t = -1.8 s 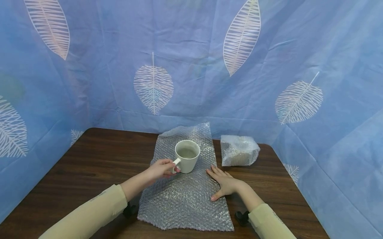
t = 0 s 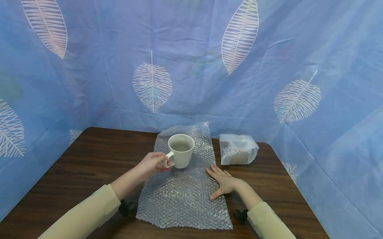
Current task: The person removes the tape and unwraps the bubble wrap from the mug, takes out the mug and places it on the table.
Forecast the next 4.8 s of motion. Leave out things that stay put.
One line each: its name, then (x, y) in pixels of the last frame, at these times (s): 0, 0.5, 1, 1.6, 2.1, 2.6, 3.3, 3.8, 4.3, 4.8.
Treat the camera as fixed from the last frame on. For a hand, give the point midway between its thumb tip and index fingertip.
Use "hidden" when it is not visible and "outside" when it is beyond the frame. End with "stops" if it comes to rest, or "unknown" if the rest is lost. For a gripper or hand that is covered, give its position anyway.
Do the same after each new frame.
white ceramic mug: (181, 151) (177, 149) (171, 147) (161, 144) (156, 143) (150, 142) (144, 142) (141, 142) (137, 142) (134, 143)
left hand: (173, 159) (167, 158) (162, 156) (153, 154) (149, 154) (144, 154) (140, 153) (136, 152) (134, 152) (132, 153)

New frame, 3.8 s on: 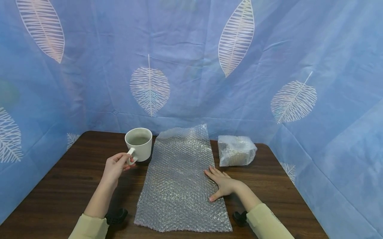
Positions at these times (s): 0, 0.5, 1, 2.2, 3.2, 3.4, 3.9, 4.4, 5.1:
left hand: (135, 155) (133, 156) (131, 156) (131, 158) (131, 159) (131, 158) (132, 150) (150, 144) (181, 152)

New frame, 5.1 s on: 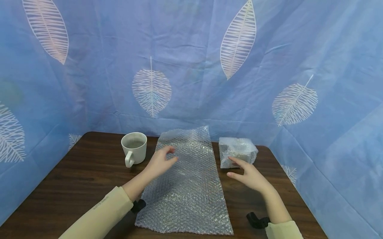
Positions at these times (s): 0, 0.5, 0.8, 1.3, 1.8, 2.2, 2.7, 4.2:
left hand: (182, 153) (198, 153) (206, 152) (214, 150) (219, 151) (222, 152) (225, 155) (232, 157)
right hand: (232, 165) (247, 156) (253, 153) (259, 150) (264, 147) (262, 146) (260, 148) (259, 150)

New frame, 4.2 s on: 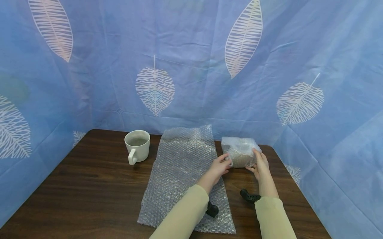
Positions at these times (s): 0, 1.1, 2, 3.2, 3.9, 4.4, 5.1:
bubble-wrapped mug: (241, 152) (241, 152) (239, 152) (229, 149) (218, 148) (210, 149) (201, 150)
left hand: (235, 156) (237, 153) (236, 151) (224, 145) (214, 144) (205, 145) (195, 148)
right hand: (262, 150) (260, 149) (257, 151) (248, 150) (237, 149) (227, 150) (217, 152)

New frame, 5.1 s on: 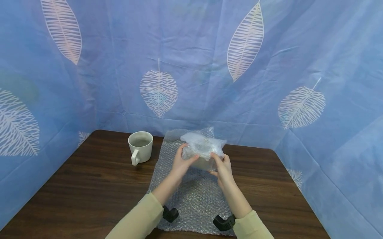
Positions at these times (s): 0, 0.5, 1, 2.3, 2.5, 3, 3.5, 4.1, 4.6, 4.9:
bubble-wrapped mug: (202, 151) (197, 153) (193, 155) stops
left hand: (197, 149) (192, 151) (188, 152) (185, 154) (184, 154) (182, 155) (180, 155) (179, 155) stops
right hand: (219, 153) (213, 155) (209, 156) (209, 152) (207, 149) (191, 150) (184, 152) (185, 154) (188, 154) (191, 155)

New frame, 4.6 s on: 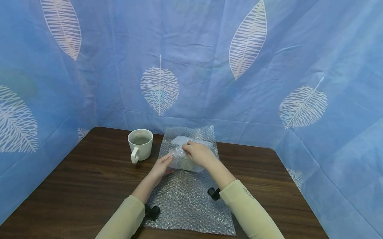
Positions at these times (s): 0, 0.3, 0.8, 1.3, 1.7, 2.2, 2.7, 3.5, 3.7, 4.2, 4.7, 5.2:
left hand: (177, 154) (177, 155) (181, 153) (185, 151) (185, 151) (186, 151) stops
right hand: (189, 153) (192, 154) (192, 155) (192, 153) (189, 154) (193, 158) (193, 161) (196, 160) (196, 160) stops

